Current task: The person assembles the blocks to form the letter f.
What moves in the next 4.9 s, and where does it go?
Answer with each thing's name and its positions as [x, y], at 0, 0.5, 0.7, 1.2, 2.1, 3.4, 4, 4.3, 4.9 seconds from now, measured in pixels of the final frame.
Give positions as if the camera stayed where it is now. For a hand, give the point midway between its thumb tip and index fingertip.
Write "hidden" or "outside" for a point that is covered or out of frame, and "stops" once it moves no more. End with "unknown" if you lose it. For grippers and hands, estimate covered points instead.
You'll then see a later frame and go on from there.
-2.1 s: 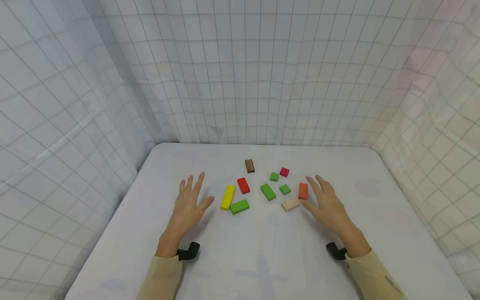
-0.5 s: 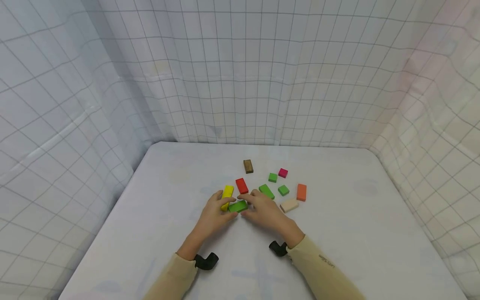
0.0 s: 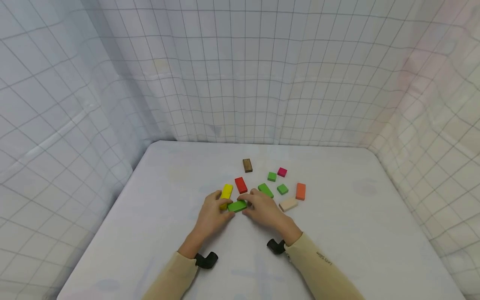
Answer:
green rectangular block: [237, 206] [238, 206] [238, 205] [238, 201] [247, 205] [252, 227] stops
left hand: [225, 207] [226, 208] [226, 207] [226, 204] [236, 211] [242, 229] stops
right hand: [232, 206] [234, 206] [234, 205] [234, 200] [242, 197] [246, 222] [247, 230] stops

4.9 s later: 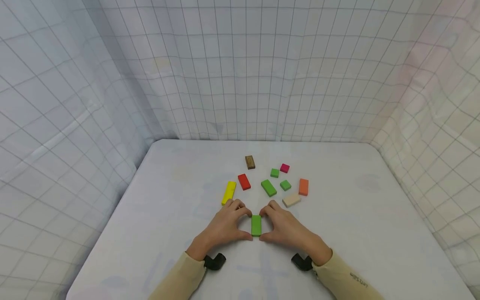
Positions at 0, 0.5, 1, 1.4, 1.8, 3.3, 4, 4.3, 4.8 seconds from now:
long yellow block: [229, 193] [229, 193] [229, 193] [229, 193] [229, 193] [234, 199] [245, 199] [250, 198] [255, 201]
left hand: [245, 228] [244, 226] [238, 212] [224, 195] [223, 192] [227, 198] [238, 200] [243, 199] [246, 199]

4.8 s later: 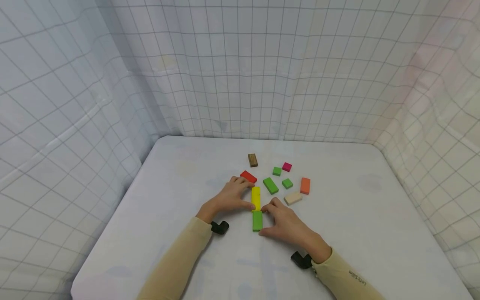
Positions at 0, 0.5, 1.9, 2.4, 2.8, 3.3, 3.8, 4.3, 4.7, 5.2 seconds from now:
pale beige wooden block: [293, 197] [293, 197] [293, 197] [293, 197] [293, 197] [292, 197] [292, 198] [293, 196] [291, 193] [284, 185]
right hand: [253, 223] [252, 222] [253, 221] [272, 199] [279, 195] [281, 196] [282, 196] [284, 195] [282, 191] [273, 183]

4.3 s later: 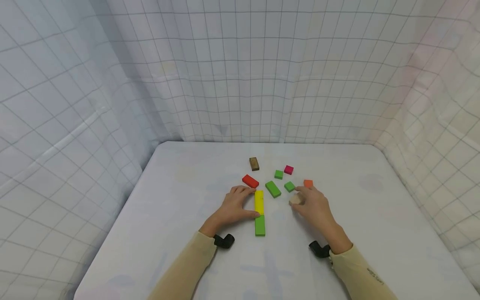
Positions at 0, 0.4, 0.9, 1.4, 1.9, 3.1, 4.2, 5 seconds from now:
pale beige wooden block: [295, 199] [293, 195] [286, 187] [276, 180] [266, 179] [262, 181] [258, 181] [258, 182]
right hand: [286, 197] [284, 194] [275, 186] [265, 180] [255, 177] [250, 181] stops

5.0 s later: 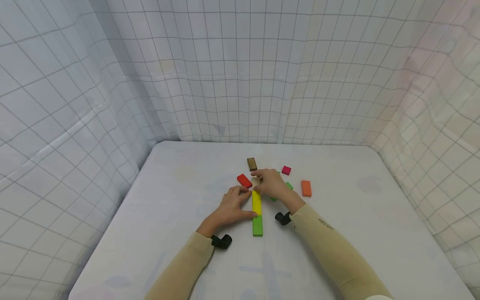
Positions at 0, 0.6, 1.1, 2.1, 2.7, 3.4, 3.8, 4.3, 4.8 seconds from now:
left hand: [247, 202] [240, 189] [237, 182] [238, 185] [239, 182] stops
right hand: [245, 181] [249, 189] [249, 193] stops

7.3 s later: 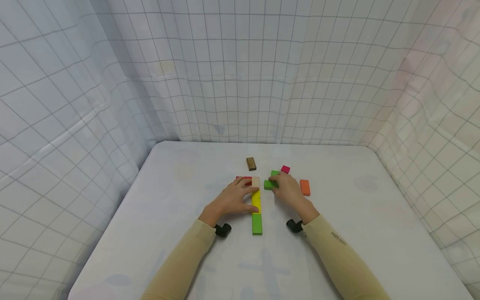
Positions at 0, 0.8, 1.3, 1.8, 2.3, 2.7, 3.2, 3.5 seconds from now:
right hand: [262, 185] [258, 181] [258, 181] [257, 181] [257, 178] [257, 170] [250, 160] [248, 159]

